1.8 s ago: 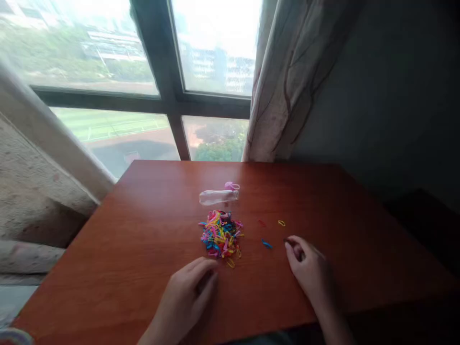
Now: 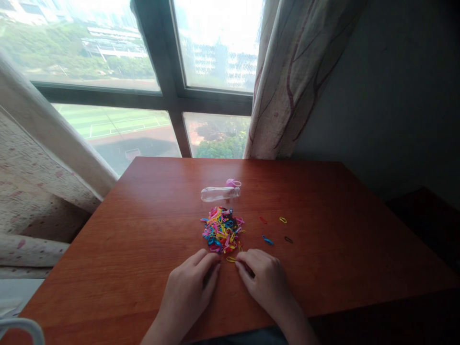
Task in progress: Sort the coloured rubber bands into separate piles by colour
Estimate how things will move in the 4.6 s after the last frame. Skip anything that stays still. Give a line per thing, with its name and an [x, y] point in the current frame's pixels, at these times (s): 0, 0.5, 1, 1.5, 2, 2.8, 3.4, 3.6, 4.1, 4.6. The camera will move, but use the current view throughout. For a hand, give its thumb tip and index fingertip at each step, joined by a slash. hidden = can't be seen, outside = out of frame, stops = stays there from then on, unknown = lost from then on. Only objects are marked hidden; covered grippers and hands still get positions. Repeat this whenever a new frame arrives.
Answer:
yellow rubber band: [231, 259] [272, 231] [283, 221] [282, 221] hidden hidden hidden hidden hidden hidden
red rubber band: hidden hidden hidden hidden hidden [219, 256] [216, 260] [216, 257] [242, 237] [262, 222]
left hand: [216, 266]/[220, 265] [215, 266]/[220, 265] [215, 266]/[220, 265] [218, 263]/[222, 263] [224, 256]/[224, 259] [219, 260]/[219, 261] [210, 265]/[211, 267] [214, 261]/[214, 261] [263, 221]/[261, 222] [259, 222]/[256, 222]
right hand: [241, 262]/[238, 266] [280, 235]/[277, 237] [289, 224]/[288, 224] [253, 255]/[248, 258] [247, 253]/[245, 256] [247, 254]/[244, 256] [248, 254]/[244, 256] [248, 254]/[244, 256] [252, 257]/[250, 264] [250, 256]/[247, 262]

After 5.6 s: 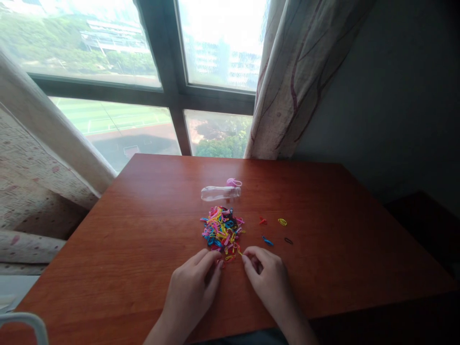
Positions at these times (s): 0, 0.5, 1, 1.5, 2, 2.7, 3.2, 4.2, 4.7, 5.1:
yellow rubber band: [240, 253] [269, 234] [282, 222] [281, 222] hidden hidden hidden hidden hidden hidden
red rubber band: hidden hidden hidden hidden [219, 257] [241, 248] [250, 237] [263, 222] hidden hidden
left hand: [219, 264]/[224, 262] [218, 263]/[223, 263] [218, 264]/[223, 263] [217, 264]/[223, 261] [217, 267]/[221, 265] [236, 247]/[237, 250] [262, 218]/[262, 220] [220, 267]/[226, 267] stops
right hand: [247, 256]/[243, 261] [275, 240]/[272, 242] [286, 224]/[284, 225] [274, 239]/[270, 240] [253, 256]/[248, 260] [246, 267]/[242, 272] [248, 266]/[241, 269] [238, 260]/[237, 264] stops

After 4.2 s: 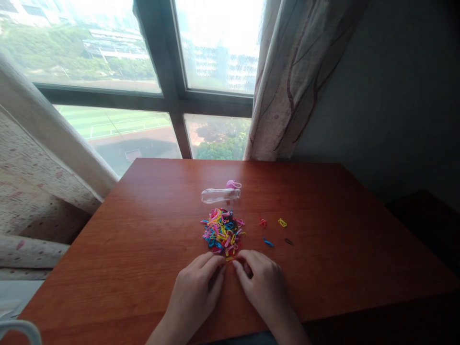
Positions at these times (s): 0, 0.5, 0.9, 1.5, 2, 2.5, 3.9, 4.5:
red rubber band: [234, 257] [234, 257] [235, 258] [265, 226] [264, 229] [263, 232] hidden hidden
yellow rubber band: [230, 259] [230, 259] [230, 259] [230, 259] [230, 259] [230, 259] [237, 268] [247, 259]
right hand: [239, 262]/[238, 265] [241, 261]/[236, 263] [242, 262]/[238, 265] [270, 228]/[268, 230] [269, 229]/[266, 229] [242, 261]/[235, 261] [247, 273]/[242, 276] [255, 264]/[253, 269]

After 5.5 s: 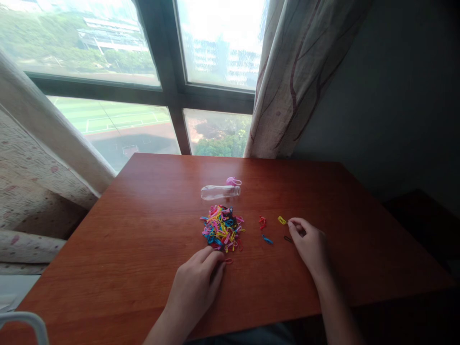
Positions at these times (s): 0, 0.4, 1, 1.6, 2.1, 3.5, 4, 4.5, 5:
red rubber band: [228, 262] [228, 262] [259, 231] [262, 222] [263, 223] hidden hidden hidden hidden
left hand: [222, 263]/[224, 265] [221, 262]/[224, 264] [255, 232]/[253, 237] [258, 222]/[256, 224] [219, 265]/[224, 267] [215, 267]/[219, 269] stops
right hand: [291, 223]/[289, 224] [266, 247]/[260, 249] [252, 264]/[247, 270] [252, 263]/[243, 265] [269, 244]/[269, 237] [246, 248]/[243, 248] [243, 256]/[238, 253] [230, 253]/[228, 256] [232, 261]/[229, 267]

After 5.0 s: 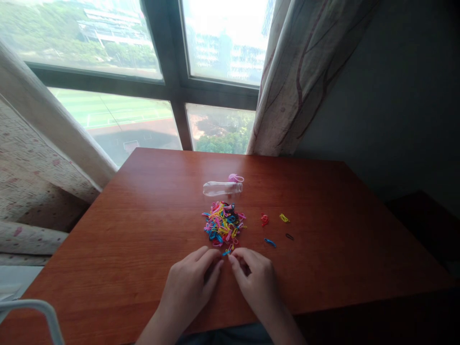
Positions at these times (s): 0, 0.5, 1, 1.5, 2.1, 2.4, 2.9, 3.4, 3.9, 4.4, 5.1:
yellow rubber band: [229, 252] [247, 249] [288, 219] [286, 219] [283, 220] hidden hidden hidden hidden hidden hidden
blue rubber band: [225, 254] [245, 246] [246, 240] [246, 240] [245, 239] [244, 245] [244, 249] [248, 250] [260, 246] [272, 242] [270, 239]
left hand: [218, 262]/[221, 262] [218, 261]/[220, 263] [217, 261]/[220, 263] [217, 261]/[220, 263] [217, 261]/[220, 263] [217, 261]/[220, 263] [217, 262]/[220, 263] [237, 253]/[242, 255] [259, 243]/[256, 247] [265, 242]/[266, 243] [220, 263]/[225, 265]
right hand: [234, 257]/[231, 263] [253, 250]/[250, 258] [294, 221]/[293, 222] [290, 220]/[290, 219] [252, 245]/[247, 243] [251, 248]/[246, 252] [253, 254]/[247, 249] [260, 265]/[252, 263] [261, 266]/[252, 268] [261, 267]/[251, 269] [254, 258]/[250, 261]

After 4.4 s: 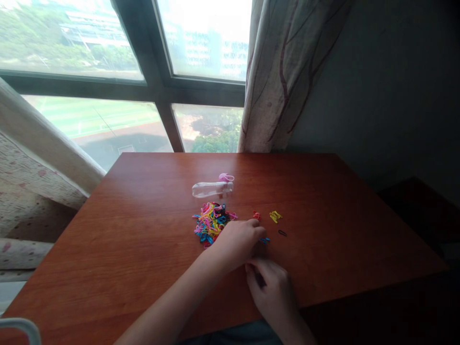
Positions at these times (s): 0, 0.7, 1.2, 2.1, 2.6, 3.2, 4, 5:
red rubber band: [230, 250] [230, 250] [229, 250] [237, 247] [259, 223] [256, 220] hidden hidden
left hand: [257, 241]/[259, 242] [211, 267]/[217, 268] [213, 264]/[220, 264] [213, 265]/[221, 265] [213, 266]/[220, 266] [213, 265]/[220, 266] [215, 256]/[217, 256] [213, 260]/[218, 259]
right hand: [253, 267]/[245, 269] [247, 258]/[243, 261] [235, 254]/[234, 252] [245, 251]/[241, 255] [265, 224]/[263, 227] [258, 233]/[254, 233] [240, 254]/[234, 256] [236, 257]/[230, 257]

